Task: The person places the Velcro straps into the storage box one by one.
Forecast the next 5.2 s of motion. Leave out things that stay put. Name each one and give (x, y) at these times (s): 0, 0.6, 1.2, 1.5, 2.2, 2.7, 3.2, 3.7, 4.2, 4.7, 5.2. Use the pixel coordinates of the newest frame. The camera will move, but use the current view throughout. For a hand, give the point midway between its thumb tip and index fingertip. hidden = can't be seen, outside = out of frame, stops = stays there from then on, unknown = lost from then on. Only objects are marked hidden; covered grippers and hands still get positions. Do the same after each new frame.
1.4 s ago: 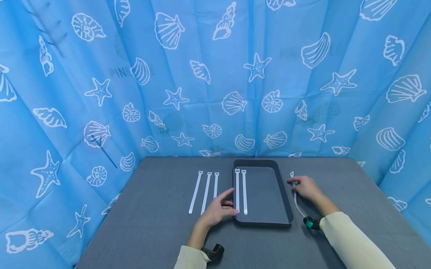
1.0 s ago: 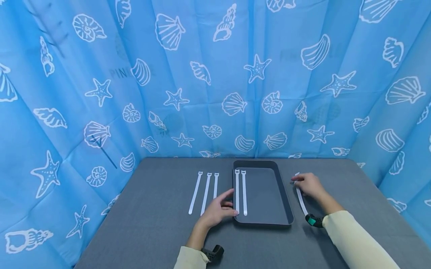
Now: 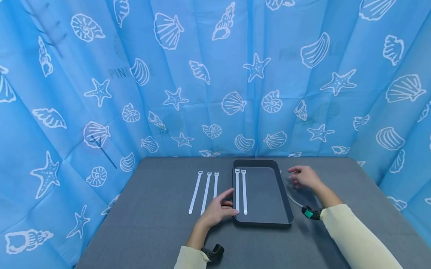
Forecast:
white Velcro strap: (288, 192) (289, 194) (294, 194) (296, 194) (293, 187) (285, 179) (272, 180) (262, 181) (260, 184) (258, 185) (258, 188)
right hand: (295, 175) (293, 187) (297, 190) (298, 189) (293, 175) (286, 169) (274, 169) (266, 171) (265, 177) (265, 183) (265, 186)

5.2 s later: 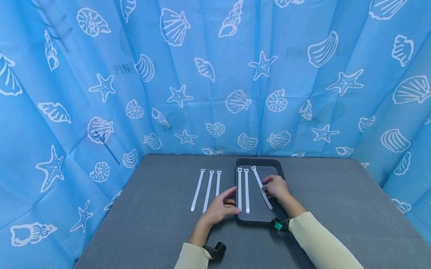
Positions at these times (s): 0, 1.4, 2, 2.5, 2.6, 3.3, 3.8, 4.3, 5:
right hand: (268, 185) (261, 188) (261, 193) (258, 192) (257, 191) (257, 189) (269, 181) (284, 180) (289, 181)

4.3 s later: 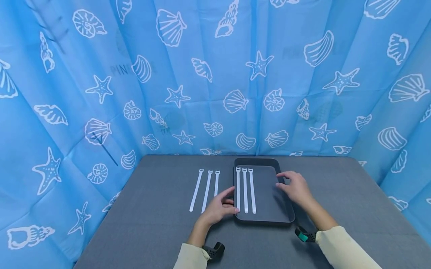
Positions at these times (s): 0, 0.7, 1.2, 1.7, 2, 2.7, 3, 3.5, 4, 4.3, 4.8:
left hand: (241, 197) (241, 197) (241, 198) (240, 194) (235, 187) (213, 182) (206, 182) (202, 182) (202, 183) (203, 183) (204, 189)
right hand: (281, 179) (287, 181) (286, 183) stops

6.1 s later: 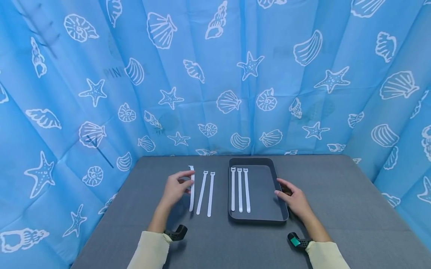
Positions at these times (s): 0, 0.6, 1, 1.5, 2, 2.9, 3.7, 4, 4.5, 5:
white Velcro strap: (193, 188) (215, 187) (229, 183) (249, 186) (261, 192) (267, 195) (265, 196) (264, 196) (265, 196) (268, 194)
left hand: (198, 177) (220, 177) (234, 175) (254, 179) (265, 182) (271, 185) (273, 191) (272, 193) (272, 202) (276, 200)

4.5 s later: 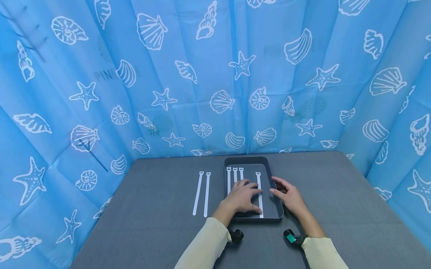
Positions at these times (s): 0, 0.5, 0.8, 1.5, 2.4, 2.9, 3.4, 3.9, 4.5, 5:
white Velcro strap: (260, 194) (263, 193) (266, 191) (269, 190) stops
left hand: (267, 201) (271, 198) (274, 198) (277, 196) (276, 194) (266, 183) (247, 176) (228, 177) (211, 180) (204, 183)

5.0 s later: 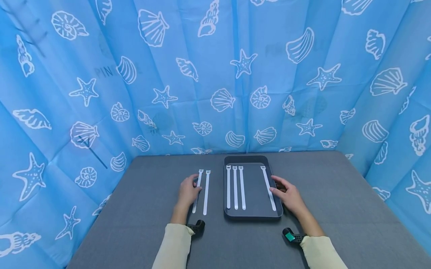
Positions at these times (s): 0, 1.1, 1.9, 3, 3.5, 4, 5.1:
white Velcro strap: (197, 191) (191, 191) (193, 189) (221, 179) (237, 182) (253, 185) (262, 193)
left hand: (204, 181) (199, 185) (199, 179) (226, 169) (241, 171) (257, 177) (266, 180)

